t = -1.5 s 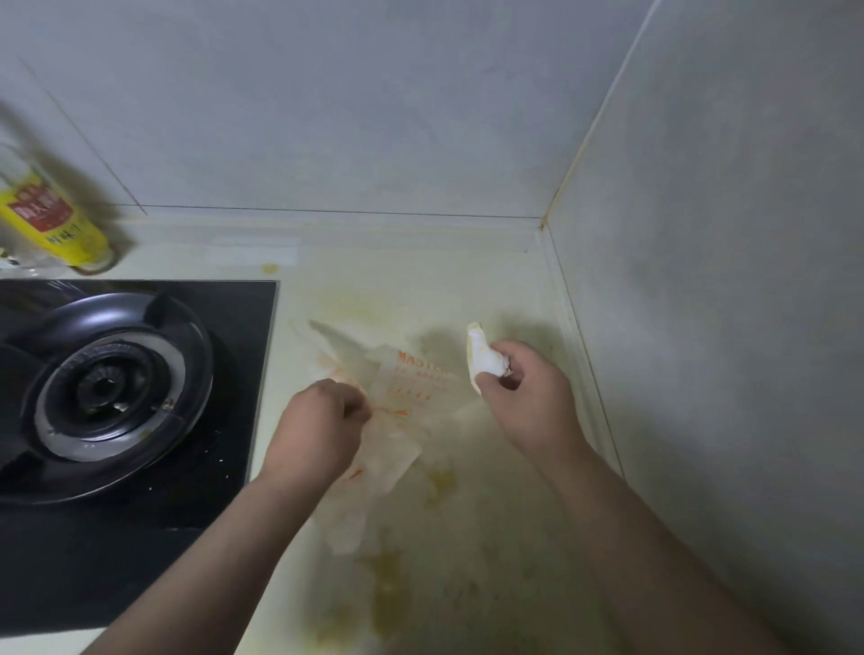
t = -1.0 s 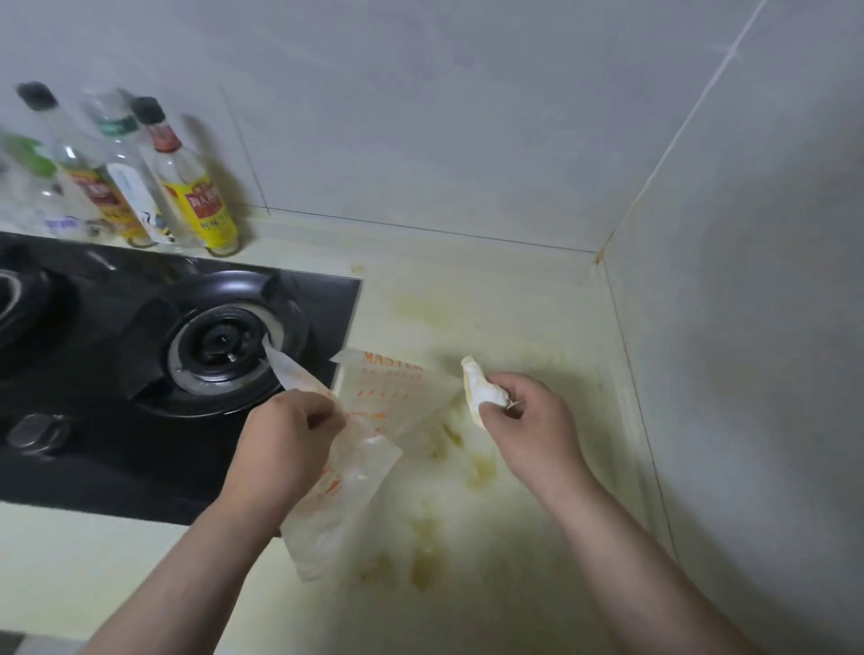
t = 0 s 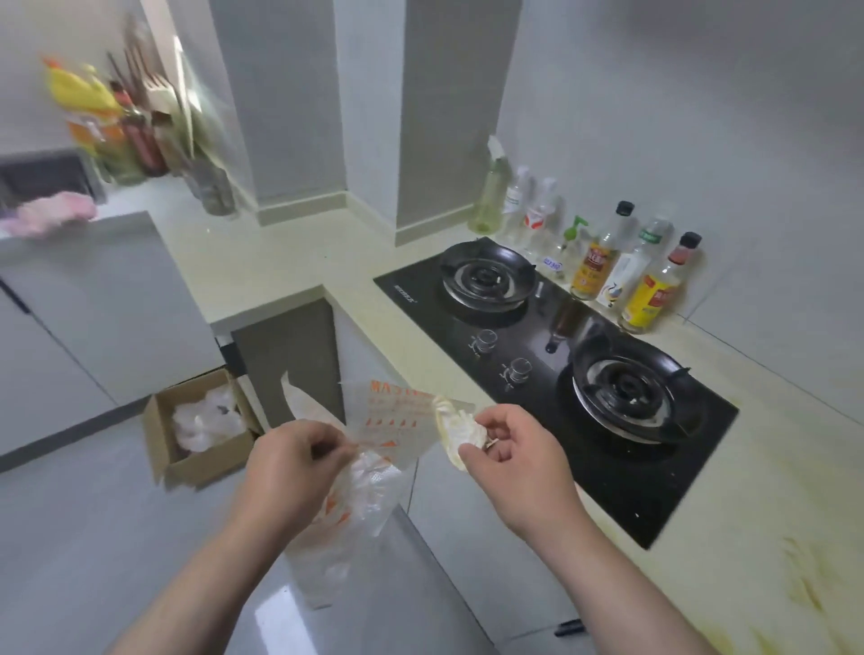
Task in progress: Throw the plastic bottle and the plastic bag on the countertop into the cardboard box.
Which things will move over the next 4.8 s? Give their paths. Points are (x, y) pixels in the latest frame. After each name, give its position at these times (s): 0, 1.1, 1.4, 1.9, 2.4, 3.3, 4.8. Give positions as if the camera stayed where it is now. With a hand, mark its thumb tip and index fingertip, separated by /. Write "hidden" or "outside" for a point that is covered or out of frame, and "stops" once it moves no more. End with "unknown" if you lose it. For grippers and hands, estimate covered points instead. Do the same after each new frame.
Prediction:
clear plastic bag with orange print: (362, 466) outside outside outside (22, 309) (182, 416) (138, 379)
crumpled white tissue: (459, 429) (108, 337) (73, 298) (14, 251) (75, 307) (203, 403) (183, 396)
left hand: (354, 445)/(352, 461) outside outside outside (16, 334)/outside (185, 412)/(186, 415) (111, 358)/(117, 353)
right hand: (464, 449)/(471, 428) (114, 343)/(112, 325) (78, 306)/(74, 288) (20, 260)/(12, 242) (72, 312)/(69, 298) (202, 404)/(203, 398) (161, 351)/(166, 347)

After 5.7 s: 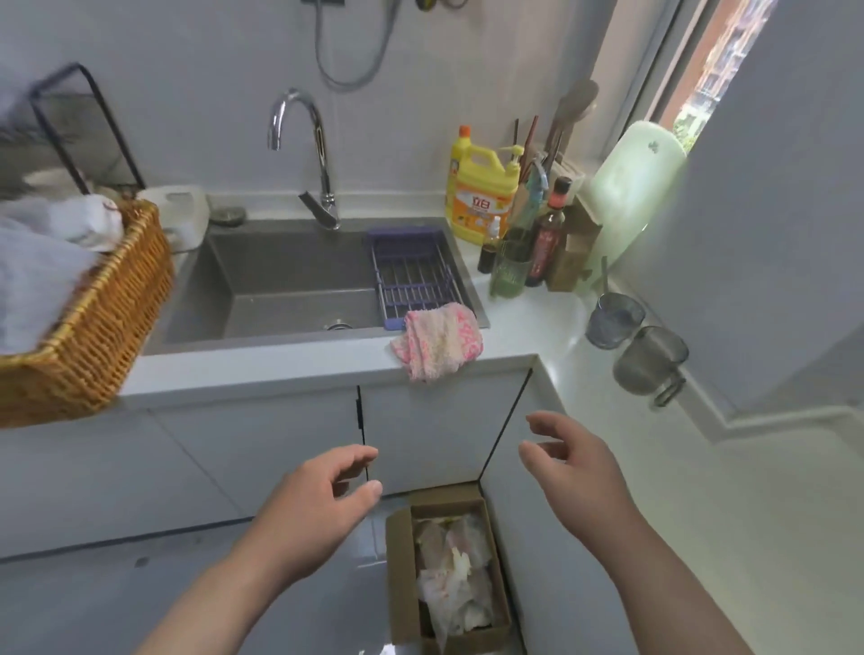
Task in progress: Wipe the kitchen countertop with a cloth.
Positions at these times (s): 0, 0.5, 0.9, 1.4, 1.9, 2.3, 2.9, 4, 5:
pink and white striped cloth: (439, 339) (439, 339) (439, 339) (439, 339) (439, 339) (437, 337) (433, 337) (470, 319) (527, 388)
left hand: (378, 484)/(382, 450) (377, 405)/(382, 375) (428, 349)/(437, 328) (435, 304)/(447, 289) (412, 286)/(416, 272) (416, 306)/(415, 308) (417, 304)/(422, 303) (453, 287)/(440, 299) (520, 285)/(535, 288)
right hand: (523, 439)/(524, 412) (516, 397)/(514, 367) (544, 355)/(541, 326) (523, 322)/(520, 300) (474, 296)/(479, 288) (460, 314)/(468, 313) (452, 321)/(453, 331) (483, 261)/(484, 257) (587, 378)/(619, 329)

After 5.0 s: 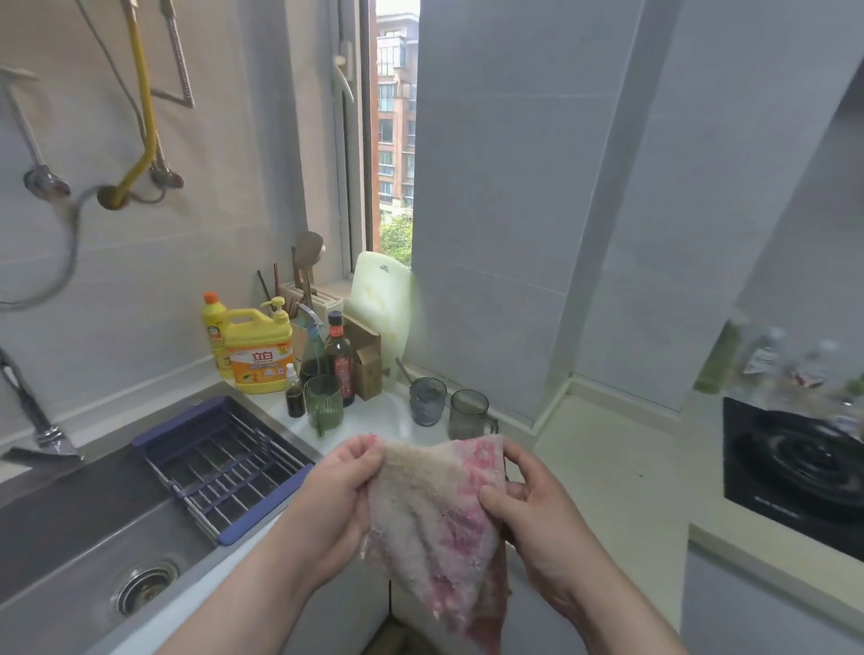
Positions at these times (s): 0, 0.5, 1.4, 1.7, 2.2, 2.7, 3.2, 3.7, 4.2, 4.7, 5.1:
pink and white striped cloth: (439, 529) (480, 518) (505, 442) (556, 476) (701, 609) outside outside outside outside outside hidden
left hand: (386, 449)/(398, 443) (445, 397)/(456, 403) (493, 402)/(512, 401) (513, 442)/(534, 473) (634, 448)/(700, 497) outside outside outside outside outside unknown
right hand: (477, 494)/(475, 446) (539, 462)/(518, 479) (563, 386)/(537, 338) (610, 366)/(636, 329) outside outside unknown

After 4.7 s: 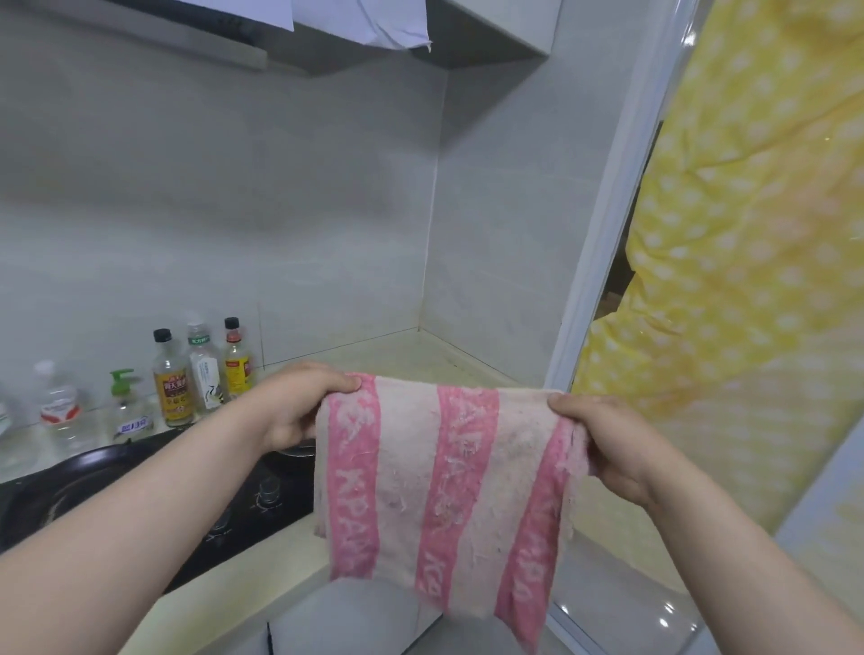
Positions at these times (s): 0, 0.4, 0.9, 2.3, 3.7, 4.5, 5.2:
pink and white striped cloth: (451, 497) (534, 466) (605, 430) (539, 343) (572, 382) (533, 406) (512, 417)
left hand: (360, 386)/(363, 390) (530, 397)/(542, 408) (578, 387)/(564, 378) (526, 332)/(519, 338) (564, 360)/(554, 367) (512, 407)/(514, 409) (506, 425)/(500, 403)
right hand: (543, 402)/(545, 420) (540, 394)/(539, 406) (609, 376)/(592, 381) (535, 326)/(523, 319) (582, 366)/(578, 362) (546, 396)/(545, 395) (522, 417)/(508, 403)

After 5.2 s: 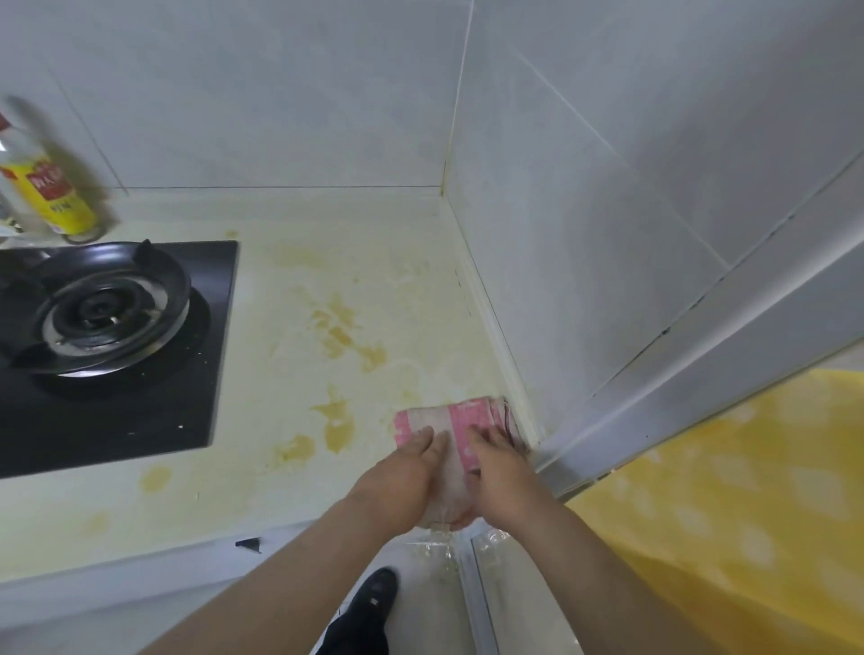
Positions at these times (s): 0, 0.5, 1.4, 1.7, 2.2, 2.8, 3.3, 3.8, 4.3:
pink and white striped cloth: (451, 456) (452, 443) (428, 351) (422, 326) (414, 295) (408, 256) (406, 242) (403, 245) (403, 264)
left hand: (420, 471)/(442, 416) (440, 447)/(439, 392) (415, 354)/(414, 309) (409, 328)/(408, 287) (401, 297)/(401, 262) (393, 258)/(392, 239) (392, 241)/(388, 230) (391, 251)/(387, 239) (390, 273)/(385, 259)
right hand: (472, 467)/(470, 418) (477, 457)/(470, 394) (448, 358)/(448, 315) (438, 333)/(441, 293) (427, 300)/(433, 263) (417, 263)/(423, 229) (412, 249)/(417, 218) (411, 252)/(417, 220) (410, 272)/(417, 238)

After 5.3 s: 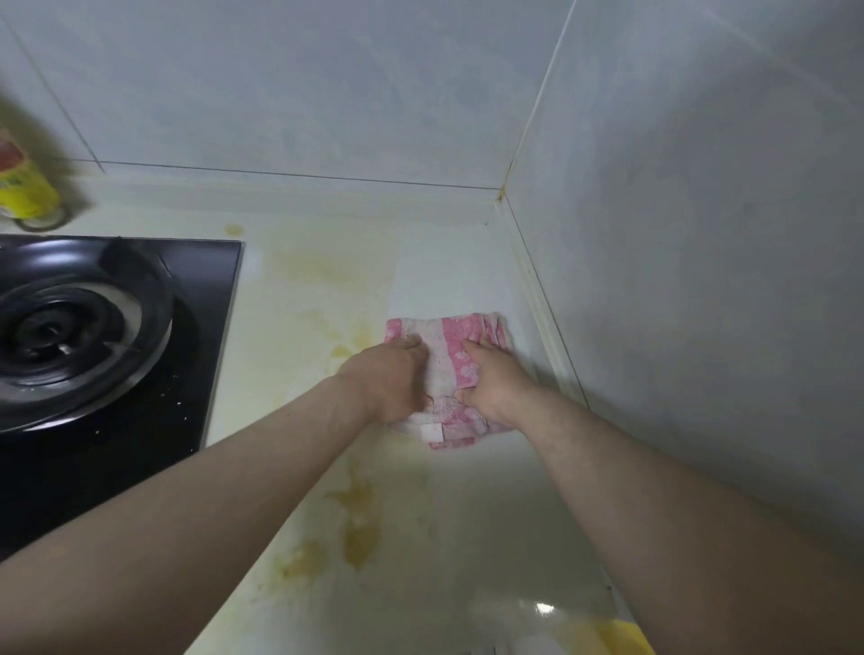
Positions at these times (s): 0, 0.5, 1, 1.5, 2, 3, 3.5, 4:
pink and white striped cloth: (445, 378) (451, 435) (452, 514) (445, 596) outside (381, 596) (370, 519) (369, 443)
left hand: (428, 393)/(425, 348) (431, 456)/(427, 395) (432, 543)/(428, 455) (421, 637)/(417, 525) outside/(366, 615) (359, 576)/(340, 513) (368, 517)/(338, 431) (364, 439)/(340, 372)
right hand: (457, 392)/(468, 335) (460, 449)/(474, 381) (461, 523)/(476, 445) (457, 617)/(475, 519) outside/(447, 581) (397, 583)/(400, 494) (387, 488)/(394, 424) (382, 420)/(392, 371)

